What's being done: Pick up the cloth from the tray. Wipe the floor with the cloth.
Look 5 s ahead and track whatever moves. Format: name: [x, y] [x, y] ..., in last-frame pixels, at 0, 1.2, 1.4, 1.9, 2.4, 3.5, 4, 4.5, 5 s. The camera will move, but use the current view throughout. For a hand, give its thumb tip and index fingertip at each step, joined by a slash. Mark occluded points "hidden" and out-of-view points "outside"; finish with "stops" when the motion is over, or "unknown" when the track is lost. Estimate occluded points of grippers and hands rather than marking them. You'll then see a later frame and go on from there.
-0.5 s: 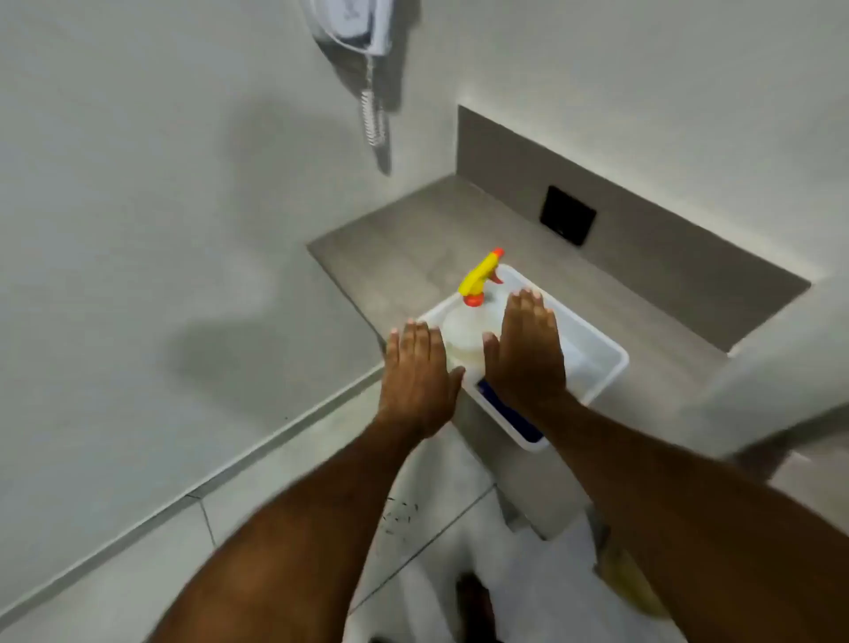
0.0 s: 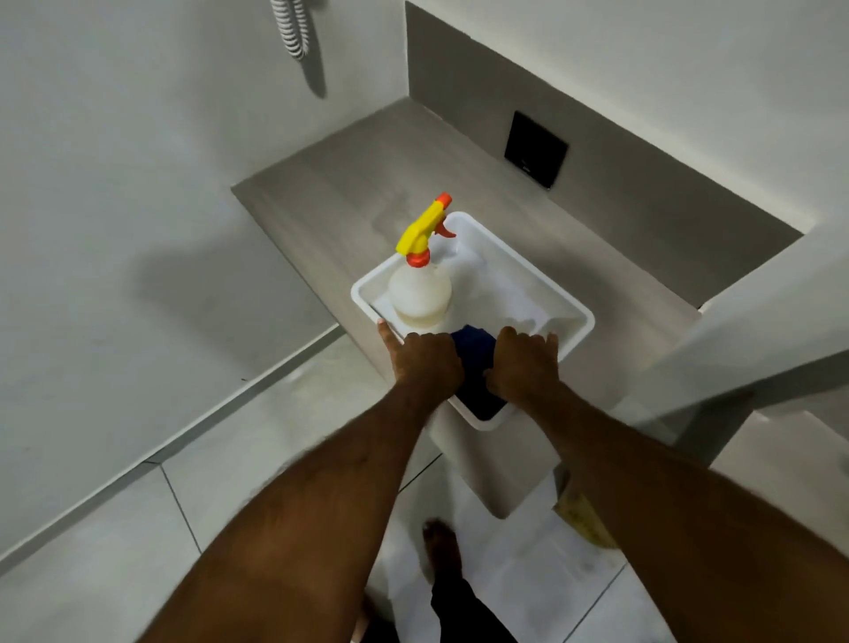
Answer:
blue cloth: [476, 369] [369, 483] [378, 477] [374, 485] [366, 445] [342, 451] [332, 477] [358, 508] [366, 450]
left hand: [456, 356]/[445, 366] [317, 513]/[297, 506] [318, 507]/[298, 497] [311, 508]/[295, 497] stops
right hand: [492, 373]/[506, 353] [374, 479]/[370, 474] [378, 478]/[382, 458] [376, 495]/[360, 480] [365, 453]/[368, 430] [337, 456]/[348, 436] [327, 492]/[324, 469] [358, 519]/[341, 509] [367, 458]/[360, 440]

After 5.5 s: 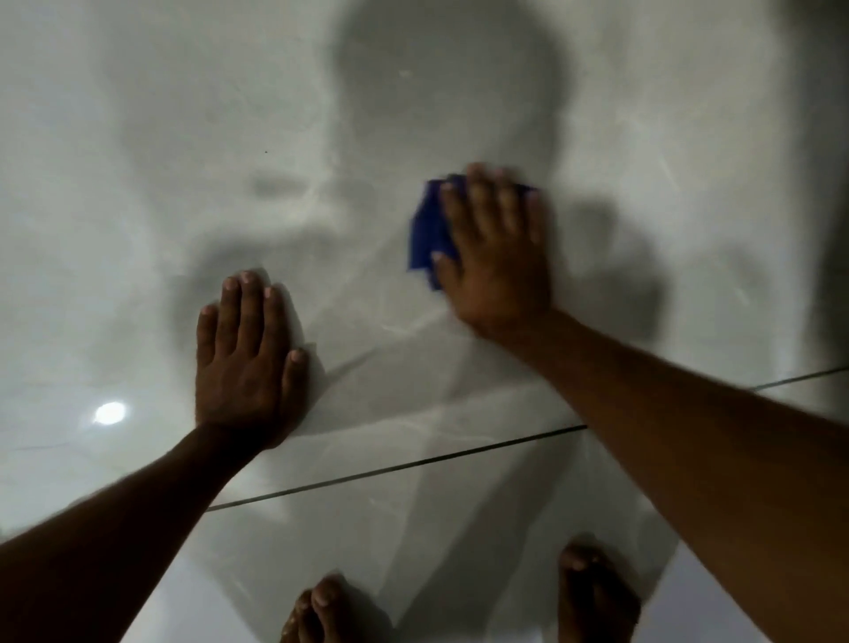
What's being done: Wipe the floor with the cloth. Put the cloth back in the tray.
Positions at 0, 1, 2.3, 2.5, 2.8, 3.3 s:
blue cloth: [464, 229] [456, 356] hidden hidden hidden hidden
right hand: [445, 256]/[462, 191] [447, 394]/[435, 329] unknown

